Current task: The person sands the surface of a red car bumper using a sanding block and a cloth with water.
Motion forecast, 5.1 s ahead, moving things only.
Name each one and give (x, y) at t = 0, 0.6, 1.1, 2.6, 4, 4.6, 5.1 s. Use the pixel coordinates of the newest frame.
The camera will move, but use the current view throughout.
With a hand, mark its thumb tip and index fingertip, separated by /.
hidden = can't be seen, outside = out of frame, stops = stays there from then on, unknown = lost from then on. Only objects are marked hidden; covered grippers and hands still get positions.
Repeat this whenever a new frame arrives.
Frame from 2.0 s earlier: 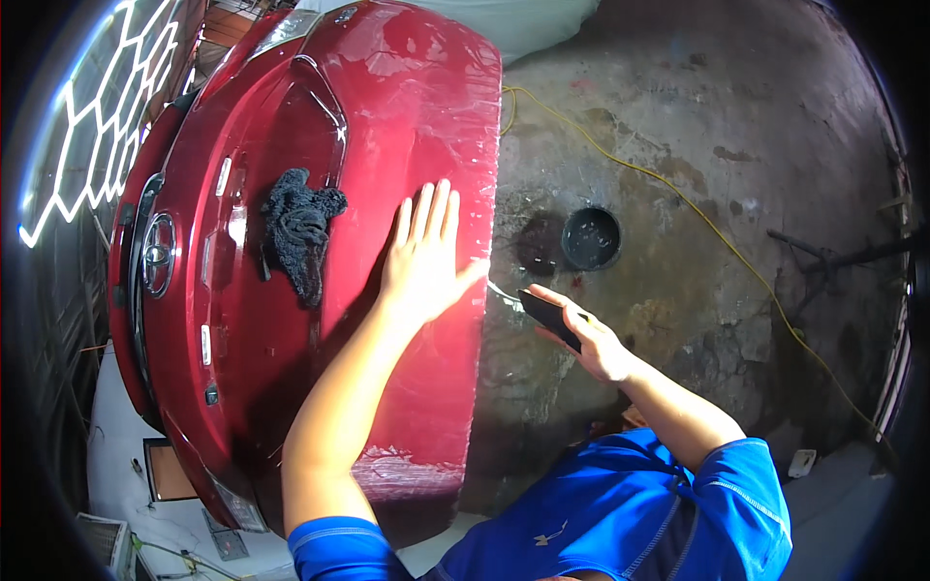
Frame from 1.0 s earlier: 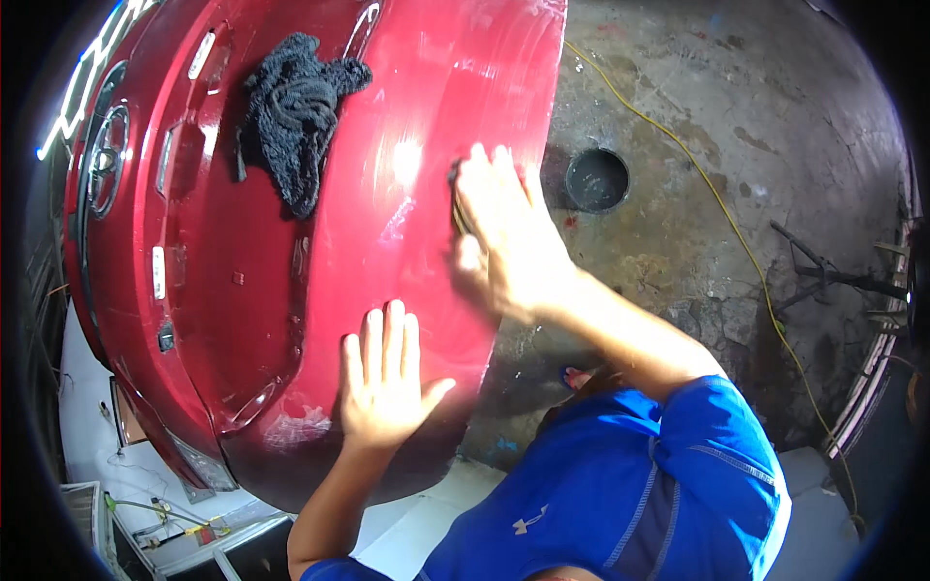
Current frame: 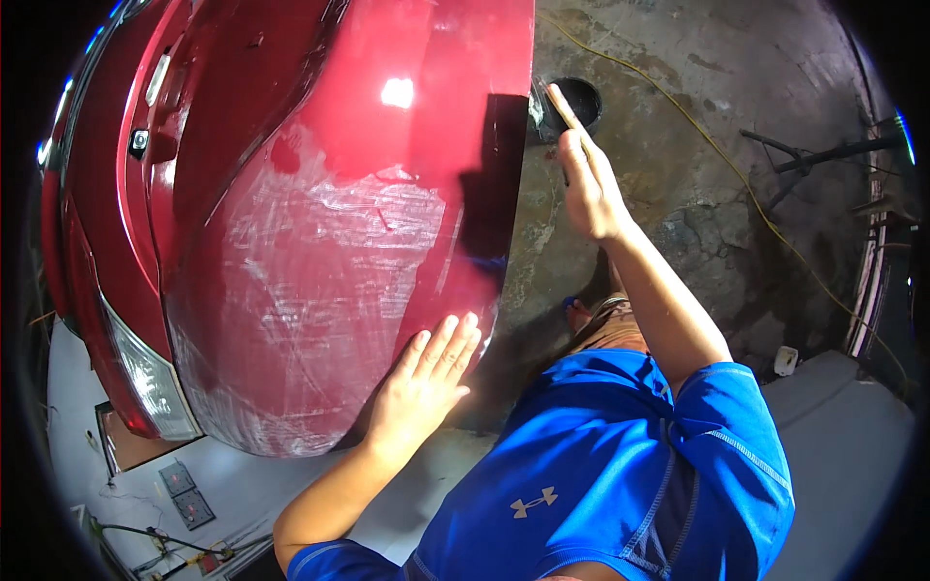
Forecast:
black sanding block with sandpaper: (561, 116) (571, 145) (506, 118) (516, 150) (622, 194) (491, 218) (384, 386)
left hand: (464, 392)/(474, 332) (502, 340)/(503, 273) (275, 390)/(210, 335) (234, 387)/(195, 357) (513, 273)/(510, 196) (412, 418)/(398, 397) (384, 421)/(353, 402)
right hand: (564, 137)/(555, 98) (569, 164)/(565, 124) (476, 186)/(502, 124) (499, 213)/(514, 152) (638, 192)/(618, 160) (477, 273)/(480, 212) (407, 395)/(402, 352)

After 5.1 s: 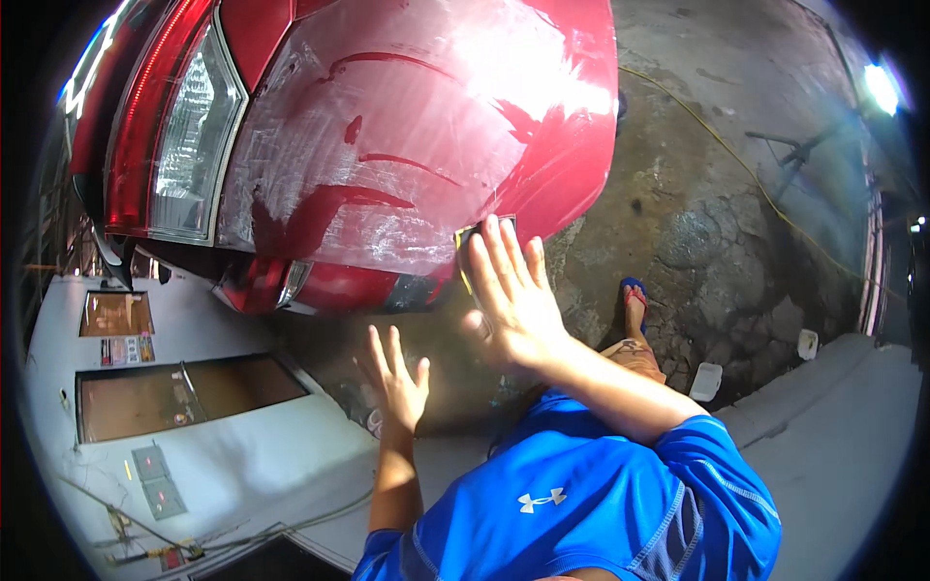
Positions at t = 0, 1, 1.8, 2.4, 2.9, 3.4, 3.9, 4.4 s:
black sanding block with sandpaper: (469, 259) (455, 243) (316, 223) (448, 235) (386, 231) (555, 239) (717, 218) (720, 122)
left hand: (426, 367)/(395, 333) (473, 381)/(446, 359) (471, 391)/(444, 377) (464, 387)/(437, 370) (463, 376)/(435, 358) (344, 293)/(288, 260) (586, 301)/(532, 249) unknown
right hand: (493, 277)/(504, 206) (459, 285)/(418, 221) (372, 276)/(316, 208) (455, 279)/(392, 219) (445, 289)/(371, 228) (561, 280)/(545, 216) (734, 221)/(721, 189) (737, 120)/(707, 98)

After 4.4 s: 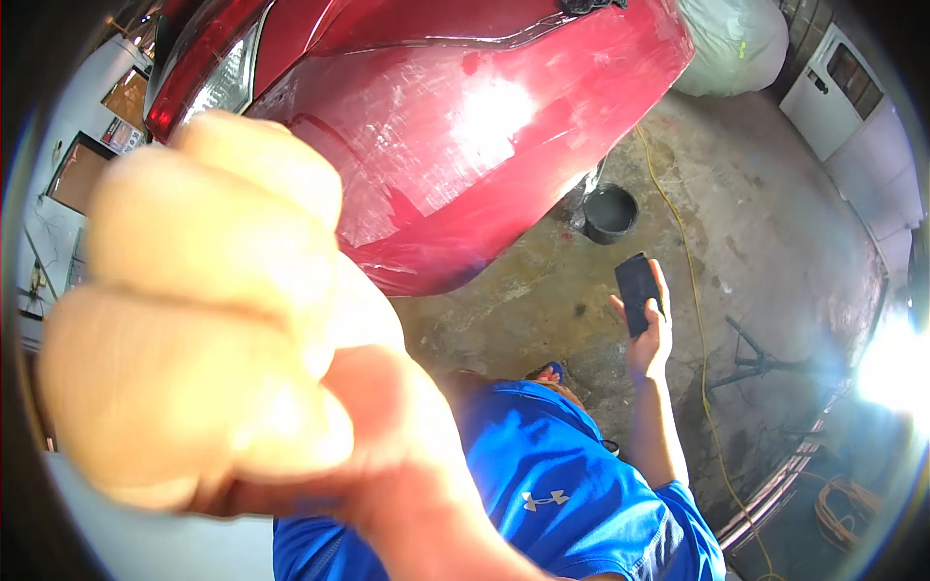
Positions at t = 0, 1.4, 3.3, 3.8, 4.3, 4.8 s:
black sanding block with sandpaper: (638, 292) (480, 111) (587, 82) (459, 176) (517, 110) (548, 65)
left hand: (527, 415)/(372, 439) outside unknown
right hand: (649, 301)/(649, 264) (498, 117)/(514, 75) (542, 109)/(571, 81) (459, 196)/(488, 149) (472, 155)/(504, 115) (534, 83)/(567, 56)

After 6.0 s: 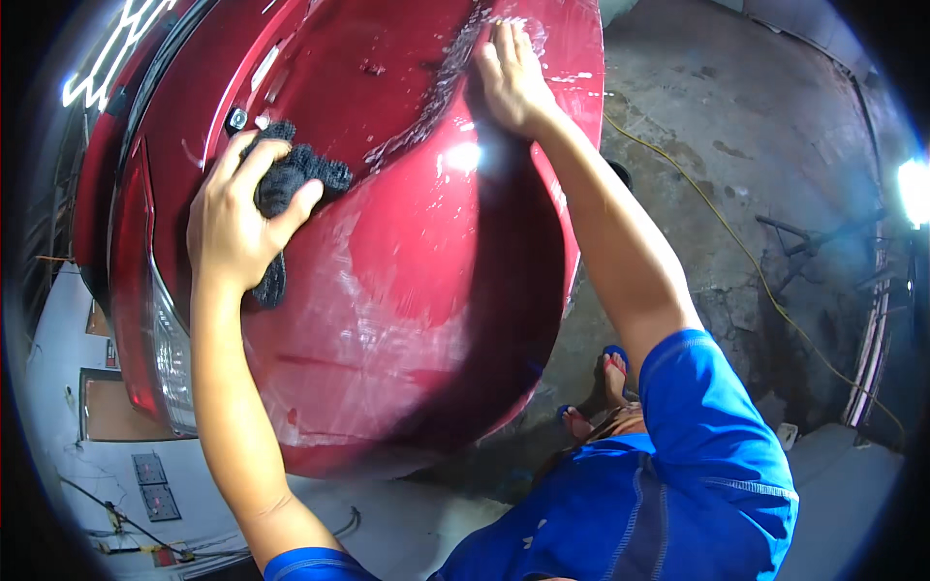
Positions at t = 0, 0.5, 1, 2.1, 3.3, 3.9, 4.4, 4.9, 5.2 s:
black sanding block with sandpaper: (482, 61) (346, 240) (297, 268) (315, 252) (314, 408) (474, 232) (418, 404) (537, 252) (545, 270)
dark fluffy cloth: (291, 183) (260, 216) (198, 447) (204, 455) (219, 490) (245, 334) (241, 305) (263, 286) (254, 292)
left hand: (307, 187)/(279, 145) (288, 168)/(286, 130) (236, 431)/(228, 412) (247, 427)/(233, 422) (256, 428)/(233, 426) (273, 262)/(231, 249) (267, 238)/(229, 224) (275, 227)/(239, 213) (271, 226)/(236, 210)
right hand: (465, 65)/(481, 32) (354, 285)/(352, 204) (296, 353)/(264, 281) (308, 324)/(291, 252) (336, 415)/(298, 368) (456, 282)/(474, 219) (435, 410)/(437, 356) (516, 305)/(536, 249) (531, 311)/(550, 258)

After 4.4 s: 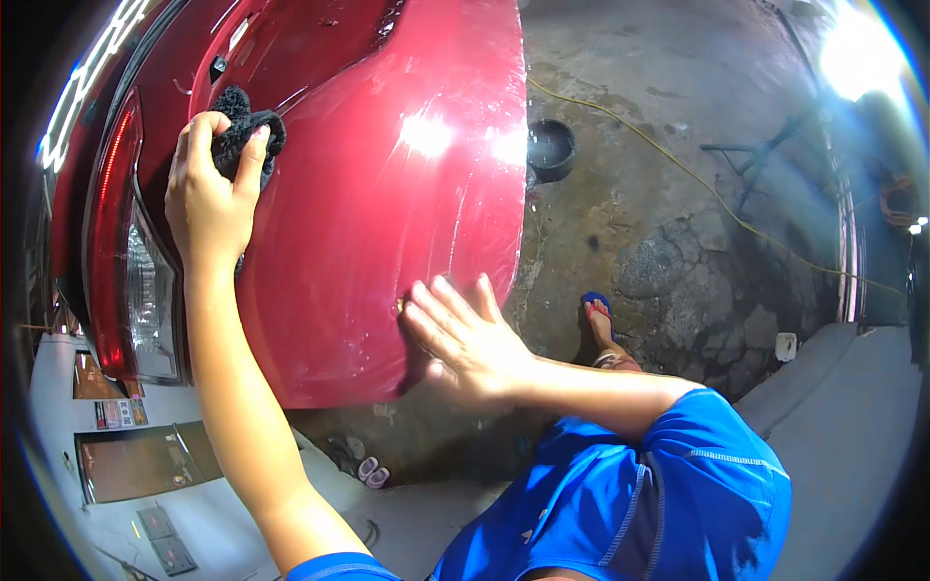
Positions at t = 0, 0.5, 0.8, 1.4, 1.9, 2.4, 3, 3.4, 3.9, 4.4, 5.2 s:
black sanding block with sandpaper: (411, 320) (506, 151) (516, 172) (479, 300) (506, 81) (581, 86) (575, 97) (553, 122) (627, 151) (660, 85) outside
dark fluffy cloth: (244, 137) (259, 122) (252, 127) (255, 129) (268, 134) (395, 129) (540, 63) outside (340, 17) (443, 22) (447, 23)
left hand: (263, 127)/(227, 123) (271, 115)/(237, 114) (268, 113)/(235, 110) (270, 136)/(233, 124) (294, 146)/(252, 115) (428, 140)/(396, 114) (550, 74)/(528, 49) outside (390, 25)/outside (474, 43)/(454, 10) (481, 22)/(457, 15)
right hand: (430, 325)/(424, 262) (494, 202)/(504, 151) (510, 214)/(518, 162) (485, 328)/(486, 261) (519, 78)/(518, 55) (598, 69)/(557, 75) (579, 92)/(567, 92) (566, 122)/(539, 94) (640, 129)/(615, 123) (674, 70)/(650, 72) outside

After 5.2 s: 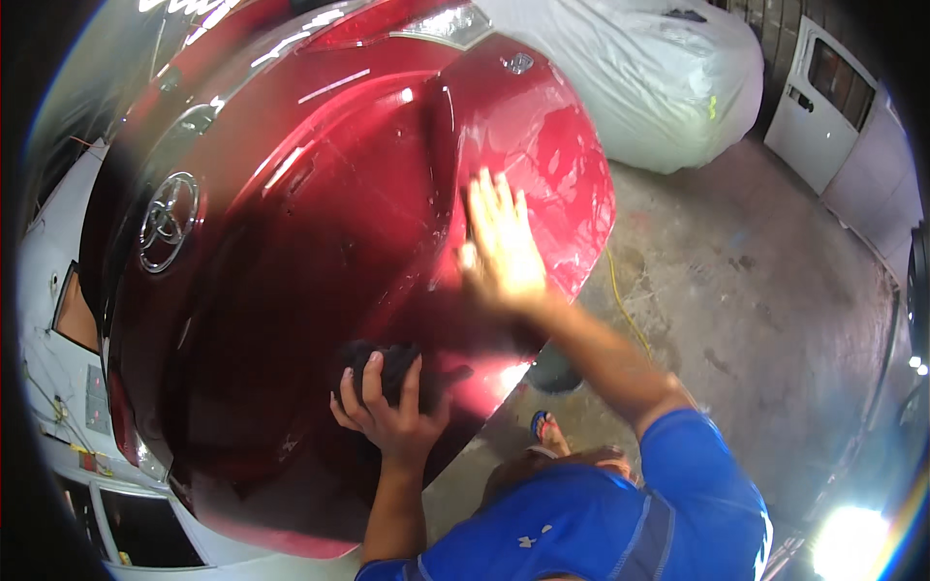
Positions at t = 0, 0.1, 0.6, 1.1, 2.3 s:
black sanding block with sandpaper: (472, 221) (479, 164) (596, 279) (734, 270) (697, 142)
dark fluffy cloth: (389, 378) (395, 376) (475, 357) (710, 289) (702, 172)
left hand: (437, 382)/(414, 364) (449, 377)/(418, 365) (491, 360)/(472, 354) (722, 270)/(716, 278) (695, 149)/(698, 164)
right hand: (462, 258)/(473, 194) (465, 198)/(483, 135) (619, 280)/(592, 261) (742, 262)/(732, 263) (716, 152)/(706, 130)

